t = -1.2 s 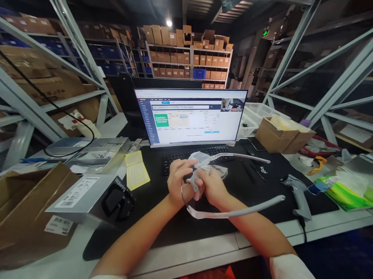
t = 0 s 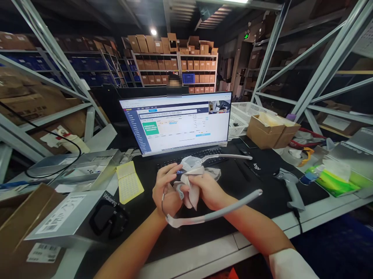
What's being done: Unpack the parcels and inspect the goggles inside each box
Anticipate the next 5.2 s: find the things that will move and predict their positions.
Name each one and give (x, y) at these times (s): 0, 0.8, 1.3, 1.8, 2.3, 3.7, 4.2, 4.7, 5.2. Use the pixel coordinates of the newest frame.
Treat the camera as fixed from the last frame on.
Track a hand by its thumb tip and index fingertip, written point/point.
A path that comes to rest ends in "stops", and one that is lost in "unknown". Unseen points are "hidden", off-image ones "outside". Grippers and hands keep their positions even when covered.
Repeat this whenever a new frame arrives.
clear goggles with gray arms: (177, 190) (179, 189) (175, 192) (172, 186) (184, 184) (180, 175) (184, 178) (170, 168) (157, 158)
white wiping cloth: (192, 184) (192, 183) (193, 178) (191, 179) (201, 191) (222, 165) (218, 165) (264, 158) (266, 162)
left hand: (190, 187)/(176, 176) (190, 186)/(178, 176) (191, 184)/(178, 175) (180, 182)/(174, 167) (184, 189)/(192, 171) (170, 174)/(176, 166) (175, 175)/(176, 165) unknown

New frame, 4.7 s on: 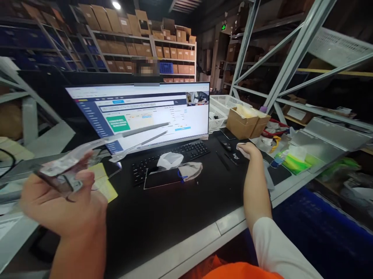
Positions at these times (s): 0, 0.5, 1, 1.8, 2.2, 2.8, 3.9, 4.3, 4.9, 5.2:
clear goggles with gray arms: (141, 170) (121, 160) (154, 164) (128, 162) (123, 161) (132, 160) (121, 172) (119, 176) (141, 203) (174, 216)
white protective sleeve: (170, 160) (170, 160) (170, 160) (170, 160) (176, 159) hidden (155, 184) (139, 174) (144, 191) (159, 187)
right hand: (239, 143)/(241, 145) (183, 161)/(177, 152) (190, 153)/(184, 153) (179, 154)/(177, 154) (185, 154)/(189, 159) unknown

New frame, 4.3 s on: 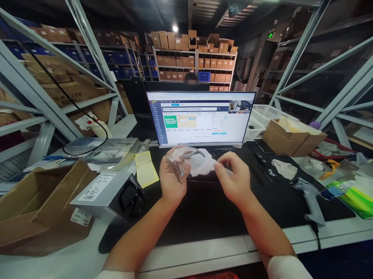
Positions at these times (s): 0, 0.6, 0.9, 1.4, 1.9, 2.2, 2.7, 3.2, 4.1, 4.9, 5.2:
clear goggles with gray arms: (182, 160) (196, 185) (216, 206) (198, 172) (208, 177) (200, 183) (213, 193) (209, 167) hidden hidden hidden
white protective sleeve: (198, 162) (204, 175) (211, 177) (196, 153) (194, 150) (205, 165) (221, 189) (219, 171) (209, 184) (237, 179) (265, 162)
left hand: (190, 162)/(180, 161) (200, 176)/(191, 173) (211, 192)/(212, 188) (199, 169)/(188, 174) (202, 172)/(193, 178) (199, 173)/(189, 172) (214, 188)/(215, 172) (200, 176)/(204, 175) (188, 170)/(189, 175) (194, 157)/(197, 158) (231, 181)/(229, 178)
right hand: (216, 163)/(217, 166) (214, 168)/(215, 180) (213, 184)/(220, 189) (204, 170)/(208, 175) (201, 167)/(206, 176) (210, 178)/(208, 186) (213, 185)/(225, 190) (218, 159)/(220, 168) (216, 154)/(216, 163) (220, 165)/(217, 162) (259, 137)/(251, 139)

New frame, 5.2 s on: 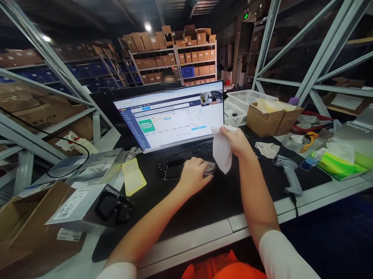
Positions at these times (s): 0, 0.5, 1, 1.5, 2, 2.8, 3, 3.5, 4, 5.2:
white protective sleeve: (222, 150) (214, 168) (192, 192) (185, 160) (168, 165) (161, 166) (162, 166) (161, 167) (164, 180) hidden
gray pouch with blue drawstring: (209, 168) (182, 142) (162, 171) (181, 186) (152, 165) (148, 166) (147, 169) (141, 174) (155, 187) (154, 182)
left hand: (208, 172)/(206, 170) (166, 136)/(175, 138) (164, 173)/(167, 160) (177, 186)/(183, 167) (157, 173)/(158, 151) (145, 163)/(150, 147) (144, 165)/(153, 150) (140, 170)/(145, 161) (150, 183)/(157, 182) (155, 174)/(154, 173)
right hand: (219, 126)/(218, 129) (205, 152)/(192, 145) (179, 179)/(166, 180) (214, 152)/(193, 154) (179, 159)/(169, 153) (169, 157)/(175, 170) (171, 154)/(175, 167) (171, 155)/(172, 167) (163, 171)/(169, 179) (166, 182)/(159, 164)

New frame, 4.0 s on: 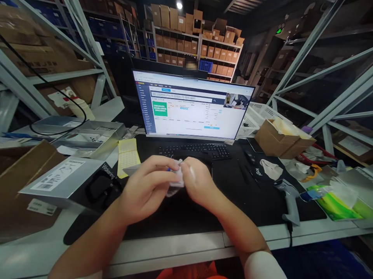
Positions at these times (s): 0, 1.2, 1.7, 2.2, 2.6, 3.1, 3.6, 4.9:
gray pouch with blue drawstring: (173, 186) (170, 178) (176, 168) (183, 180) (180, 172) (180, 187) (181, 189) (192, 195)
left hand: (166, 178)/(179, 182) (168, 167)/(167, 166) (158, 157)/(166, 152) (63, 139)/(83, 162) outside/(34, 175) (117, 143)/(123, 161) (189, 183)/(191, 178) (181, 191)/(177, 192)
right hand: (179, 167)/(182, 178) (182, 182)/(178, 159) (202, 175)/(201, 187) (229, 140)/(228, 152) (218, 138)/(226, 154) (212, 142)/(220, 154) (208, 144)/(216, 156) (200, 189)/(205, 189)

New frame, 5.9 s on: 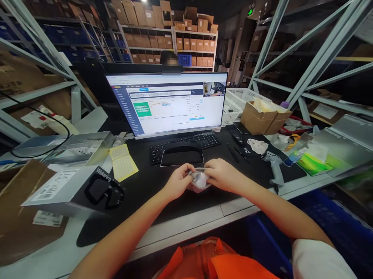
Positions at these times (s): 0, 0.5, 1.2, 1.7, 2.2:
white protective sleeve: (200, 181) (220, 156) (216, 170) (221, 164) (221, 164)
gray pouch with blue drawstring: (197, 183) (198, 171) (153, 191) (289, 204) (314, 239)
left hand: (195, 176)/(195, 171) (188, 182)/(188, 187) (142, 174)/(150, 178) (277, 218)/(286, 219) (307, 226)/(309, 227)
right hand: (205, 180)/(205, 177) (220, 158)/(216, 155) (221, 160)/(223, 162) (294, 215)/(273, 196) (319, 240)/(304, 224)

